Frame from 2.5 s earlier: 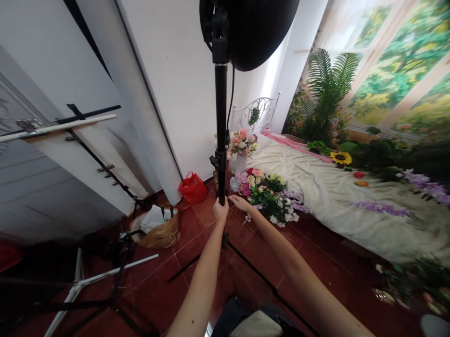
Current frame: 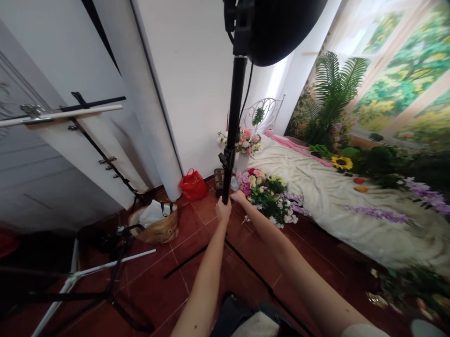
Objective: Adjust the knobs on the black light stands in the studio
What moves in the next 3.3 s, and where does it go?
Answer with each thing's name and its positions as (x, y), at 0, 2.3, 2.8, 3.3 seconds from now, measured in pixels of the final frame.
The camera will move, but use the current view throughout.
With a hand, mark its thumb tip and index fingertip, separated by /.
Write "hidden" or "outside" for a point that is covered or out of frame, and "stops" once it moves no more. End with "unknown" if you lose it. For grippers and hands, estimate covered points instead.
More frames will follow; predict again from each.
left hand: (228, 198)/(227, 198) (269, 272)/(266, 271) outside unknown

